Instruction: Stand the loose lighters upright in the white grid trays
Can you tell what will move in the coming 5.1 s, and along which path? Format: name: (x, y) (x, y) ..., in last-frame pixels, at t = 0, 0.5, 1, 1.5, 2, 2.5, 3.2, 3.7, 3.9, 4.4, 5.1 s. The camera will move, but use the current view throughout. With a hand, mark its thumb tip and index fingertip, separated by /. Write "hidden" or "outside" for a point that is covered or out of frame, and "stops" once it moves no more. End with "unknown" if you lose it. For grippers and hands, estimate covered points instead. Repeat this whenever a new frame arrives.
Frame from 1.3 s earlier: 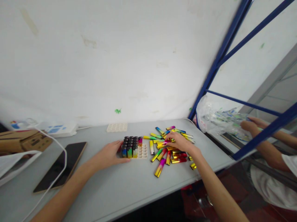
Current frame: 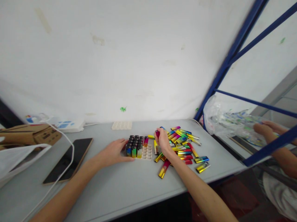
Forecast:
pink and gold lighter: hidden (157, 134) (151, 137) (147, 142) stops
red and gold lighter: hidden hidden hidden hidden hidden (173, 134) (169, 134) (158, 132) (155, 135) (159, 137) (159, 138)

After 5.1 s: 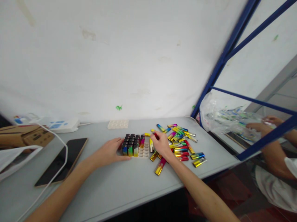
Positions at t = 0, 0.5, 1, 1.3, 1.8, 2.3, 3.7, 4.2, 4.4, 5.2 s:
red and gold lighter: (156, 136) (151, 135) (146, 143) (144, 145) (142, 146) (142, 146) (142, 146) (142, 146) hidden hidden
magenta and gold lighter: (161, 166) (161, 166) (161, 166) (161, 166) (162, 166) (163, 140) hidden (149, 148) (145, 145) (142, 147)
right hand: (151, 134)/(155, 140) (148, 134)/(151, 140) (142, 148)/(144, 146) (140, 149)/(148, 149) (163, 164)/(158, 162) (158, 140)/(156, 137) unknown

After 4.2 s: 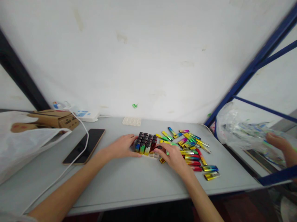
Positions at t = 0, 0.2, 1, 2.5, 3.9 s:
magenta and gold lighter: (160, 149) (156, 146) (152, 147) (153, 145) hidden
purple-pink and gold lighter: hidden hidden hidden (170, 135) (155, 150)
right hand: (154, 151)/(155, 152) (151, 149)/(153, 149) (147, 153)/(156, 154) (164, 129)/(168, 139) (150, 155)/(154, 153)

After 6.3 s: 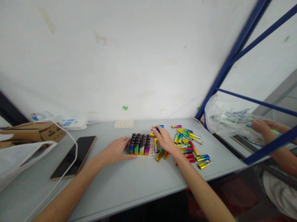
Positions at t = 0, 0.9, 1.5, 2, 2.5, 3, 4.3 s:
blue and gold lighter: (157, 131) (154, 138) stops
blue and gold lighter: hidden hidden hidden (165, 134) (165, 127) (163, 130) (157, 141)
right hand: (153, 129)/(152, 133) (151, 140)/(154, 144) (162, 129)/(159, 128) (164, 135)/(163, 135) (165, 125)/(166, 121) (162, 124)/(160, 124) (154, 134)/(157, 137)

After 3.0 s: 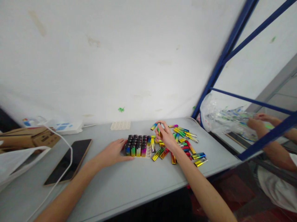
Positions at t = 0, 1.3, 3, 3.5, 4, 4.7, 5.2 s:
blue and gold lighter: (160, 131) (154, 142) (152, 140) (149, 143) stops
blue and gold lighter: (154, 126) (154, 126) (154, 126) (154, 126) (154, 126) (160, 127) (159, 130)
right hand: (158, 125)/(156, 124) (150, 134)/(153, 138) (148, 142)/(152, 144) (160, 128)/(161, 133) (159, 128)/(152, 126) (159, 121)/(158, 126) (158, 122)/(159, 133)

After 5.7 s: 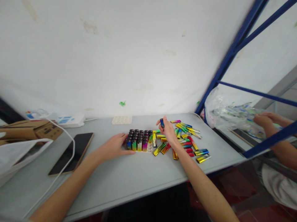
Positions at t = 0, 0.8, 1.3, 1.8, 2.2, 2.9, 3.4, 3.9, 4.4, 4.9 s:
blue and gold lighter: (162, 124) (156, 138) (155, 140) (153, 138) (151, 138) stops
green and gold lighter: (158, 131) (158, 131) (158, 131) (158, 131) (158, 131) (158, 132) (160, 129) (169, 126) (166, 133) (156, 138)
right hand: (163, 116)/(157, 125) (150, 139)/(152, 139) (150, 141)/(151, 139) (152, 142)/(149, 134) (152, 143)/(150, 132) (159, 134)/(156, 131) (161, 132)/(159, 128) (166, 123)/(163, 126) (160, 131)/(165, 138) (154, 137)/(161, 144)

